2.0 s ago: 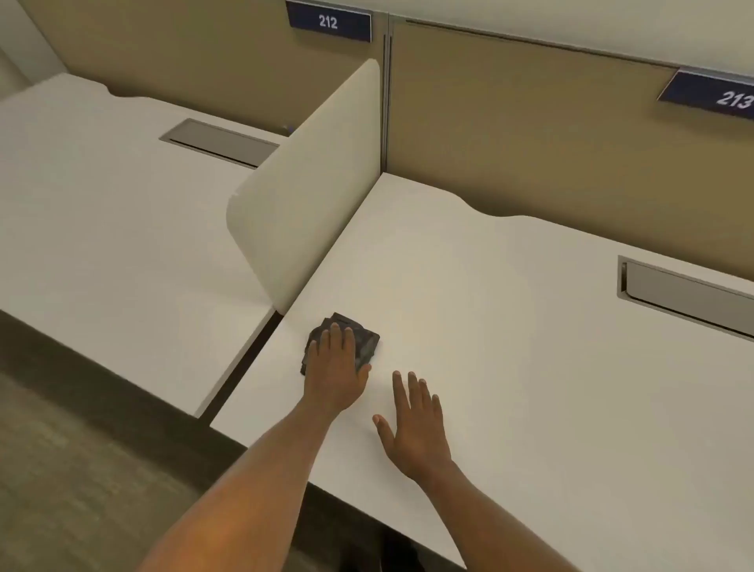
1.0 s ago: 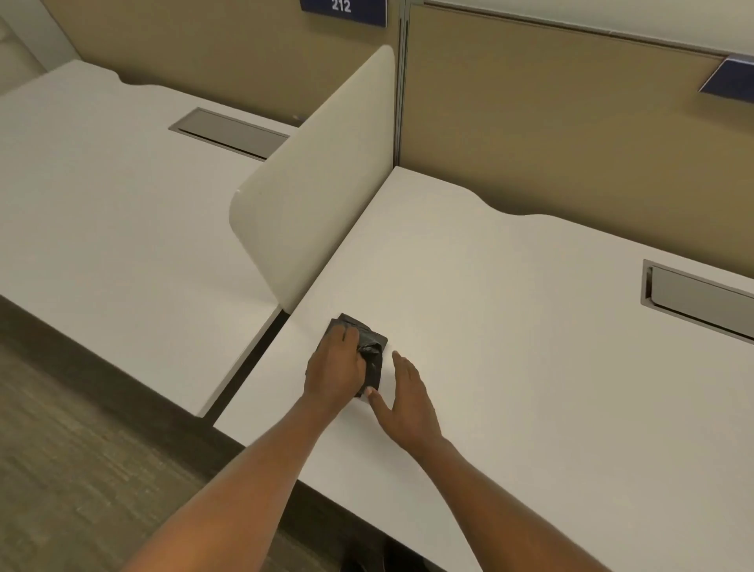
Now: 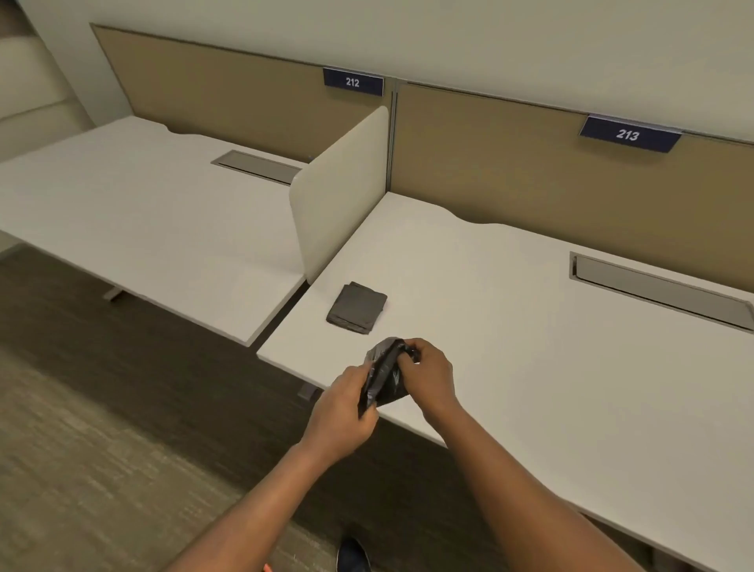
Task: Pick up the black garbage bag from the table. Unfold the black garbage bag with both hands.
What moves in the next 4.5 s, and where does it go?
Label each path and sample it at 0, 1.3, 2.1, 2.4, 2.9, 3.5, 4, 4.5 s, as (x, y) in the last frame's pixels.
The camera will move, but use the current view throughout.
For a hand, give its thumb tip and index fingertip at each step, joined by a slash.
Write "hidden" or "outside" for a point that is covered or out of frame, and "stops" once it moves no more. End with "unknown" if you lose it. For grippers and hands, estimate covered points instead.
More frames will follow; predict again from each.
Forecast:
black garbage bag: (386, 370) outside outside outside outside outside outside outside
left hand: (378, 401)/(379, 370) outside outside outside outside outside outside outside
right hand: (404, 352)/(398, 345) outside outside outside outside outside outside outside

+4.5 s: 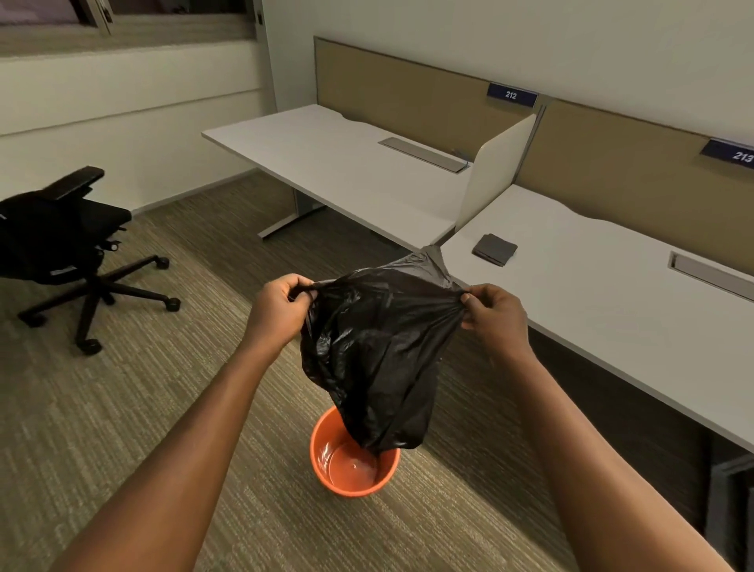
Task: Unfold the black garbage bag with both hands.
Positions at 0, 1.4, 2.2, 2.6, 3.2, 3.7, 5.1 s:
black garbage bag: (379, 348) (358, 348) (363, 360) (351, 353) (373, 367) (391, 334) (382, 325)
left hand: (314, 289)/(320, 292) (323, 284)/(327, 294) (368, 300)/(367, 286) (342, 280)/(331, 278) (372, 315)/(371, 312) (302, 249)/(325, 281) (359, 315)/(368, 319)
right hand: (467, 296)/(460, 294) (418, 316)/(417, 311) (399, 314)/(411, 320) (418, 319)/(422, 325) (420, 297)/(414, 304) (478, 251)/(470, 266) (416, 237)/(407, 267)

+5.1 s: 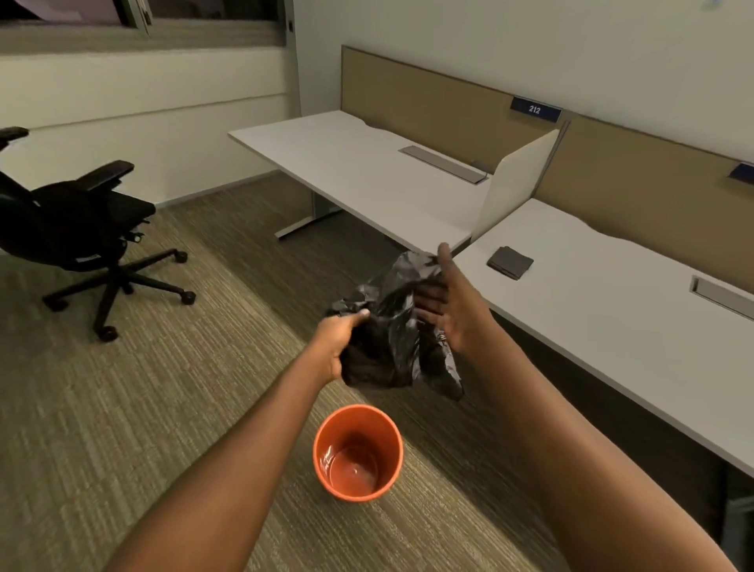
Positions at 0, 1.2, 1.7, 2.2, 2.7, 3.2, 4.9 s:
black garbage bag: (395, 330) (399, 382) (439, 354) (471, 363) (452, 351) (452, 367) (383, 403)
left hand: (373, 319)/(381, 324) (334, 290)/(339, 294) (431, 317)/(431, 329) (377, 323)/(389, 316) (368, 331)/(380, 329) (368, 357)/(328, 348) (331, 379)/(326, 375)
right hand: (435, 245)/(423, 275) (425, 318)/(422, 333) (450, 291)/(427, 307) (507, 318)/(500, 335) (509, 325)/(498, 332) (506, 312)/(484, 326) (433, 362)/(430, 366)

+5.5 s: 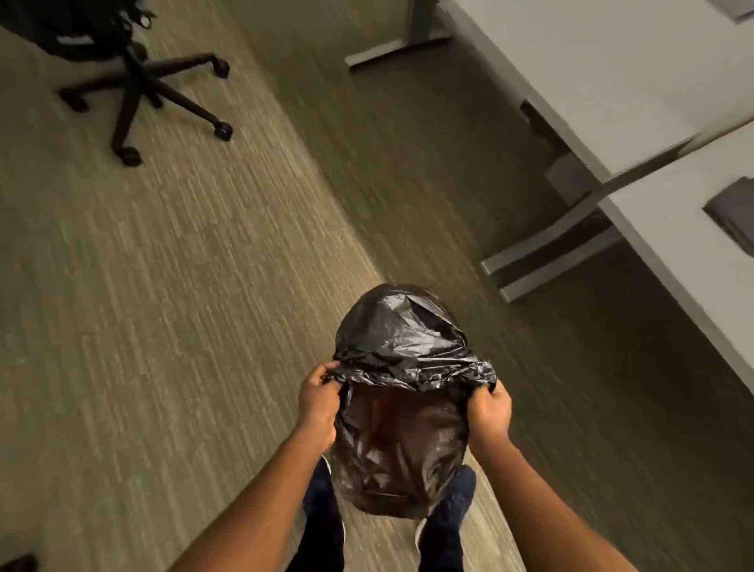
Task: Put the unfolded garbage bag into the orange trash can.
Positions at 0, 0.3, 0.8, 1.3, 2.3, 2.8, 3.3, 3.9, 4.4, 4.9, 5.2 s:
black garbage bag: (401, 399) (392, 409) (385, 393) (377, 379) (380, 396) stops
orange trash can: (395, 436) (395, 436) (395, 436) (395, 436) (395, 436) (395, 436) (395, 436) (395, 436) (395, 436) (395, 436) (378, 393)
left hand: (344, 387)/(349, 373) (369, 388)/(361, 391) (344, 362)/(348, 379) (339, 355)/(331, 364) (338, 431)/(333, 429) (359, 458)/(358, 448) (354, 466)/(359, 463) (382, 471)/(384, 469) (394, 468)/(398, 466) (362, 466)/(372, 463) (332, 441)/(345, 441)
right hand: (473, 377)/(464, 374) (424, 394)/(421, 388) (419, 367)/(426, 366) (420, 351)/(425, 360) (434, 417)/(431, 408) (430, 440)/(426, 436) (426, 440)/(423, 441) (424, 455)/(419, 449) (413, 460)/(411, 459) (418, 454)/(425, 459) (378, 421)/(381, 402)

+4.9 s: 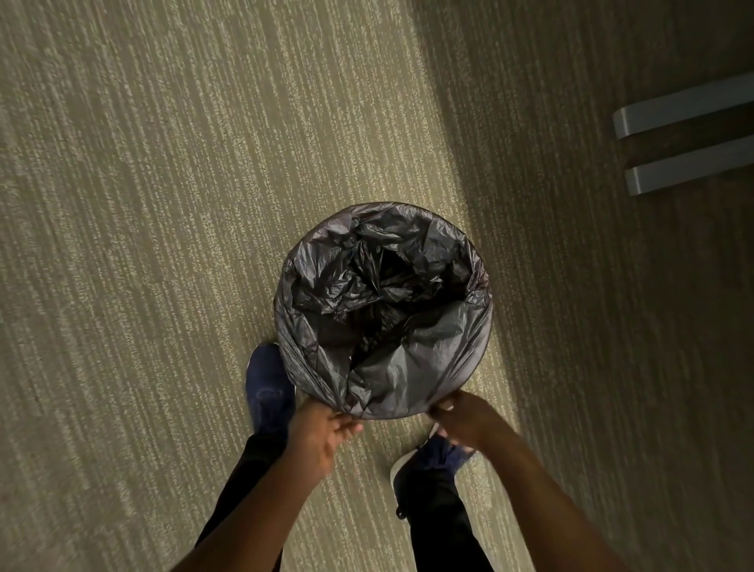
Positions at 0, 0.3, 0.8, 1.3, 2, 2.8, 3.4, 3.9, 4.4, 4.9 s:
black garbage bag: (383, 310) (383, 307) (394, 306) (397, 285) (395, 299) (385, 299) (392, 287) (536, 228) outside outside
orange trash can: (383, 314) (383, 312) (394, 310) (398, 289) (392, 299) (386, 302) (390, 289) (511, 234) (742, 228) outside
left hand: (332, 399)/(349, 397) (282, 359)/(309, 359) (296, 334)/(320, 323) (299, 323)/(321, 315) (269, 256)/(295, 291) (267, 256)/(290, 288) (280, 307)/(302, 306) (389, 286)/(403, 270) outside/(744, 274) outside
right hand: (428, 408)/(438, 413) (372, 350)/(385, 312) (377, 380)/(399, 355) (326, 281)/(330, 273) (362, 314)/(371, 276) (434, 298)/(470, 246) (478, 297)/(469, 312) (587, 326)/(563, 326) outside outside

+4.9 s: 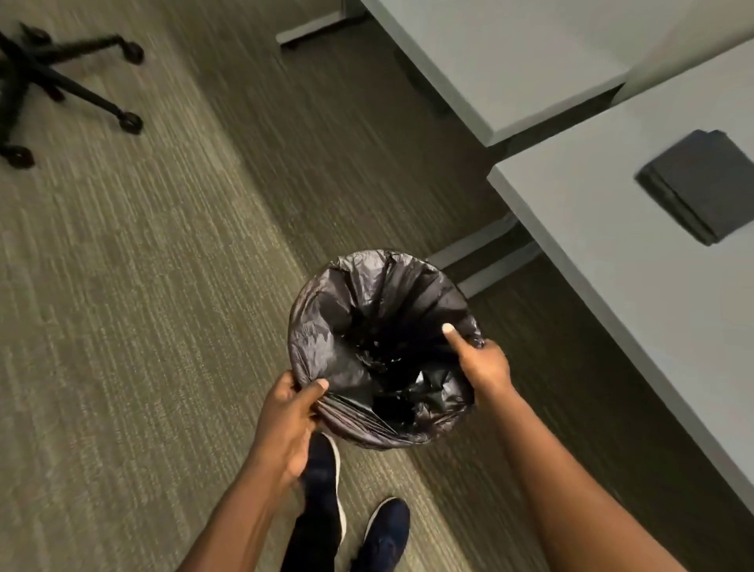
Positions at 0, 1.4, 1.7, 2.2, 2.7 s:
black garbage bag: (385, 347) (514, 328) (537, 325) stops
orange trash can: (385, 350) (498, 348) (518, 344) stops
left hand: (329, 384)/(325, 366) (461, 334)/(466, 333) (501, 331)/(494, 330) (512, 332)/(497, 324) (507, 341)/(478, 327)
right hand: (441, 319)/(453, 349) (526, 370)/(526, 369) (548, 366)/(546, 367) (558, 361)/(552, 362) (567, 365)/(552, 387)

